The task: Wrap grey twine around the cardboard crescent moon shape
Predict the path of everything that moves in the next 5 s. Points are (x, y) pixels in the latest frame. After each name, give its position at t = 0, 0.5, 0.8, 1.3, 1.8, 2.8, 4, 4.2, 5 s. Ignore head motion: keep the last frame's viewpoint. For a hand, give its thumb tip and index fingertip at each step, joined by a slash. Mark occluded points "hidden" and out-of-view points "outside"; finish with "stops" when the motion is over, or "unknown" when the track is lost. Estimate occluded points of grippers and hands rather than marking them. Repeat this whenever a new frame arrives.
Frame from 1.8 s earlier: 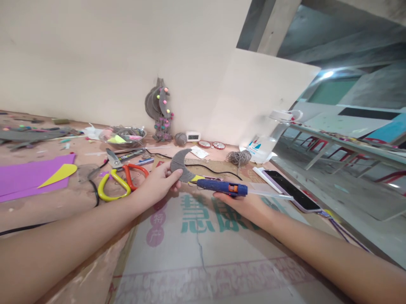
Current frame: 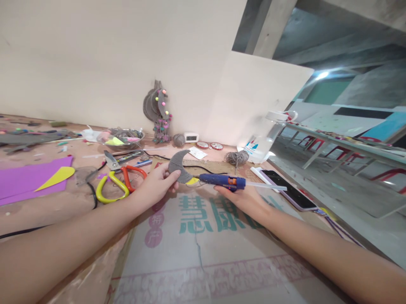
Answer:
twine-wrapped crescent moon with yellow tip: (177, 167) (177, 166) (177, 166) (177, 166) (176, 166) (179, 169) (177, 165) (177, 164) (185, 172)
blue hot glue gun: (222, 181) (244, 164) (238, 155) (207, 145) (209, 148) stops
strand of grey twine: hidden hidden hidden hidden hidden (198, 190) (192, 191) (191, 203) (203, 189)
left hand: (184, 172)/(179, 177) (183, 170)/(179, 176) (183, 170)/(179, 176) (184, 169)/(182, 173) (182, 168)/(180, 173) (183, 167)/(184, 170) (184, 171)/(187, 171) (184, 172)/(189, 172) (192, 193)/(186, 185)
right hand: (216, 186)/(218, 186) (234, 168)/(233, 186) (231, 157)/(226, 171) (204, 148)/(207, 149) (213, 159)/(217, 145) (204, 192)/(200, 196) (198, 207)/(201, 195) (201, 204)/(197, 206) (213, 190)/(203, 191)

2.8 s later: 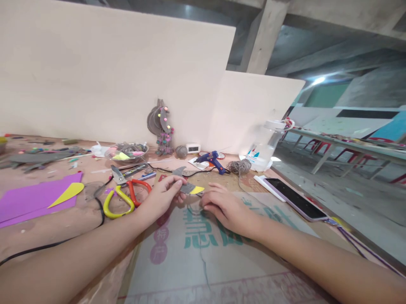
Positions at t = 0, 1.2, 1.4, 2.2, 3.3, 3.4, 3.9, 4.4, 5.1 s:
twine-wrapped crescent moon with yellow tip: (181, 182) (179, 178) (180, 177) (187, 185) (191, 187) stops
strand of grey twine: (200, 203) (195, 204) (195, 216) (205, 201) (211, 195) (211, 195) (209, 196) (209, 201) (209, 199)
left hand: (185, 180)/(186, 183) (186, 184)/(189, 184) (186, 185)/(191, 185) (195, 205)/(189, 198) (199, 207)/(192, 201) (199, 209)/(193, 203) (193, 197)/(193, 202) (198, 211)/(193, 200) (199, 210)/(193, 205)
right hand: (206, 204)/(203, 209) (201, 220)/(204, 208) (204, 217)/(201, 219) (215, 203)/(205, 203) (216, 194)/(211, 193) (217, 193)/(212, 193) (214, 197)/(205, 190) (210, 200)/(209, 206) (210, 200)/(211, 205)

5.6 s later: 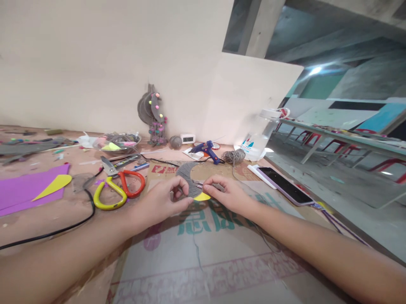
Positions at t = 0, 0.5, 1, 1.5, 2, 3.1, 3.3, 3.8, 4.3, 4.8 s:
strand of grey twine: (203, 187) (209, 168) (204, 188) (204, 189) (203, 191) (202, 190) (201, 189) (213, 171) (206, 185) (203, 190)
left hand: (191, 199)/(185, 197) (188, 196)/(185, 193) (183, 183)/(189, 183) (188, 193)/(190, 179) (186, 195)/(190, 188) (187, 201)/(192, 194) (188, 202)/(192, 196) (182, 181)/(189, 183) (186, 180)/(187, 172) (188, 183)/(187, 179)
right hand: (204, 186)/(204, 191) (214, 173)/(210, 172) (204, 189)/(205, 193) (204, 190)/(205, 194) (204, 192)/(204, 196) (203, 190)/(201, 192) (203, 189)/(202, 191) (215, 174)/(212, 169) (205, 184)/(205, 188) (200, 190)/(198, 189)

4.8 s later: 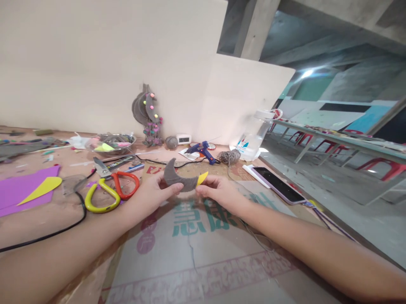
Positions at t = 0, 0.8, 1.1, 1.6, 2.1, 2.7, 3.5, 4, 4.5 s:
twine-wrapped crescent moon with yellow tip: (177, 180) (177, 180) (174, 181) (178, 193) (182, 182) (175, 173) (180, 179) stops
strand of grey twine: (198, 191) (198, 189) (203, 181) (197, 188) (200, 181) (204, 175) (193, 199) stops
left hand: (183, 184)/(182, 180) (183, 184)/(181, 181) (179, 185)/(178, 182) (180, 198)/(181, 189) (189, 201)/(192, 190) (177, 174)/(177, 179) (182, 181)/(181, 185) (184, 184)/(185, 186) (185, 186)/(187, 188)
right hand: (195, 190)/(194, 190) (196, 187)/(195, 189) (204, 176)/(204, 187) (197, 187)/(200, 198) (199, 179)/(200, 188) (205, 173)/(207, 176) (195, 198)/(193, 193) (196, 200)/(191, 194) (197, 200)/(191, 196)

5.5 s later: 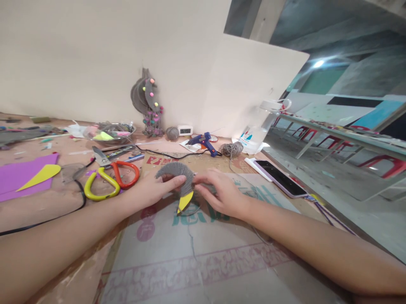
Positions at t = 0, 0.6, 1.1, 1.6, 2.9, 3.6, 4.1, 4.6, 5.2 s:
twine-wrapped crescent moon with yellow tip: (182, 172) (183, 173) (184, 174) (180, 168) (179, 166) stops
blue hot glue gun: (203, 140) (203, 140) (203, 140) (203, 140) (203, 140) (203, 140) (203, 140) (199, 141) (181, 134)
strand of grey twine: (193, 186) (194, 188) (196, 186) (194, 186) (194, 192) (192, 202) stops
left hand: (186, 177)/(189, 178) (186, 177)/(189, 179) (187, 178)/(189, 180) (185, 172)/(184, 173) (184, 170)/(182, 175) (181, 168)/(180, 174) (180, 165)/(178, 177) (181, 167)/(180, 177) (180, 170)/(183, 173)
right hand: (199, 186)/(194, 184) (196, 190)/(194, 190) (197, 187)/(196, 189) (195, 186)/(194, 184) (194, 193)/(192, 189) (205, 174)/(201, 168) (223, 154)/(219, 143) (200, 146)/(202, 147) (180, 141)/(184, 143)

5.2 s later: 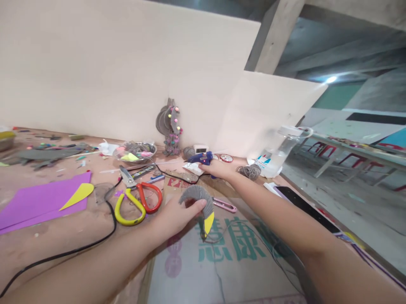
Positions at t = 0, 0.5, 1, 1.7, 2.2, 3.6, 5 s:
blue hot glue gun: (202, 159) (261, 199) (246, 225) (241, 229) stops
right hand: (199, 165)/(202, 166) (247, 201)/(238, 206) (238, 237)/(238, 230) (231, 235)/(240, 233) (231, 237)/(240, 232) (230, 241)/(235, 231) (230, 238)/(237, 229)

